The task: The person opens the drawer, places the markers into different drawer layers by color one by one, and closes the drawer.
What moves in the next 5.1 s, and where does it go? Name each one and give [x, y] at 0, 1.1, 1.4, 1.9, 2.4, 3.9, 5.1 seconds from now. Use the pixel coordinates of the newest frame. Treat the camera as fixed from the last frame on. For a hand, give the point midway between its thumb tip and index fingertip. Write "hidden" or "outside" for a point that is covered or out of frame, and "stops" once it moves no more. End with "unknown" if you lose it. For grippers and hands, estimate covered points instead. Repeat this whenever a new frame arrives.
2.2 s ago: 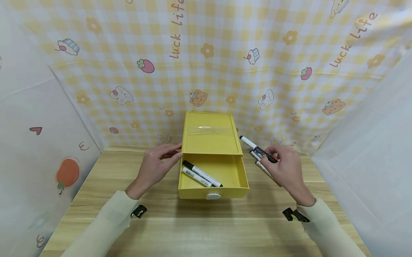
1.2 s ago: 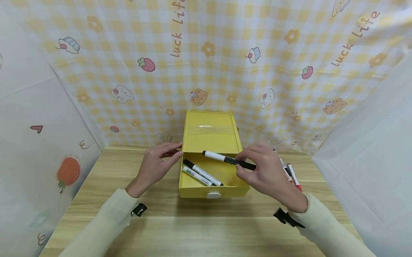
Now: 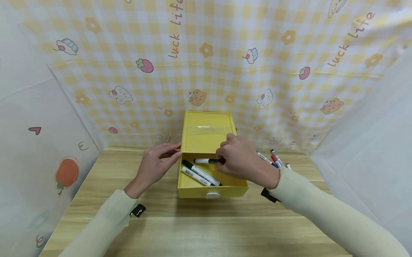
black-and-white barrel marker with black cap: [212, 161] [205, 163] [204, 164] [203, 167] [203, 168] stops
right hand: [222, 163] [213, 163] [209, 168] [211, 169] [213, 170] [268, 147] [285, 167]

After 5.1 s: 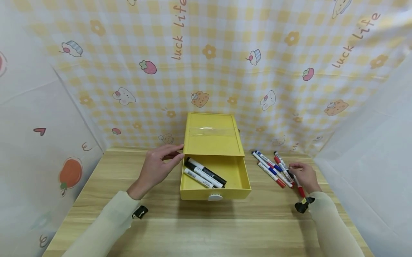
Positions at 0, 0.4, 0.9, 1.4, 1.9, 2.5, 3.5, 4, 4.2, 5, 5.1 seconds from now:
white marker with black cap: [283, 165] [284, 164] [284, 162] [284, 163] [284, 159] [277, 154] [261, 159] [237, 166] [234, 166] [229, 166] [228, 166]
right hand: [289, 169] [288, 170] [286, 171] [286, 169] [286, 165] [278, 161] [258, 169] [241, 174] [238, 174] [230, 174] [229, 174]

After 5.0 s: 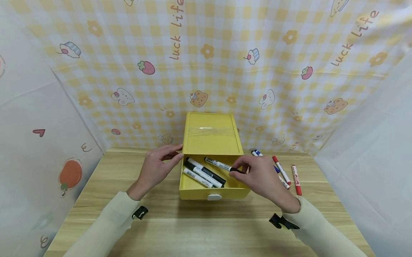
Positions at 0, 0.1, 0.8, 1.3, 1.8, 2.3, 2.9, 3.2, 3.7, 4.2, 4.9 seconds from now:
yellow drawer with white handle: [214, 178] [214, 178] [214, 178] [214, 178] [214, 178] [214, 178] [214, 178] [214, 176] [213, 170] [212, 164] [212, 162]
right hand: [229, 174] [229, 174] [228, 176] [229, 174] [239, 176] [228, 200] [218, 200] [217, 196] [216, 180] [215, 170] [215, 165]

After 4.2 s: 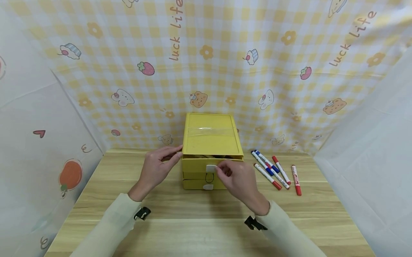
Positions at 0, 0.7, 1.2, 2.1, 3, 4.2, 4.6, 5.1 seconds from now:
yellow drawer with black loop pull: [209, 176] [209, 176] [209, 176] [209, 176] [209, 175] [210, 189] [210, 194] [211, 197]
left hand: [179, 152] [179, 152] [179, 152] [180, 165] stops
right hand: [215, 170] [215, 166] [215, 167] [210, 183] [209, 184] [209, 218] [209, 230] [210, 238]

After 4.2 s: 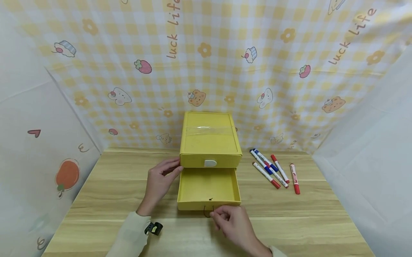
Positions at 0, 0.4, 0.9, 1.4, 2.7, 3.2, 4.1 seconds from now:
yellow drawer with black loop pull: [209, 188] [209, 193] stops
right hand: [208, 218] [208, 230] [209, 238] [215, 240] [264, 167] [268, 171] [267, 175]

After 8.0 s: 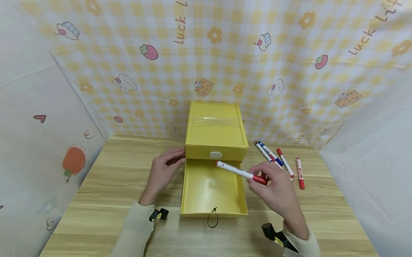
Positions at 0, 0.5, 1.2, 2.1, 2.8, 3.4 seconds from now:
white marker with red cap: [242, 173] [228, 178] [223, 180] [207, 187] [204, 191] [201, 194]
right hand: [247, 179] [232, 184] [229, 185] [214, 200] [213, 207] [230, 186]

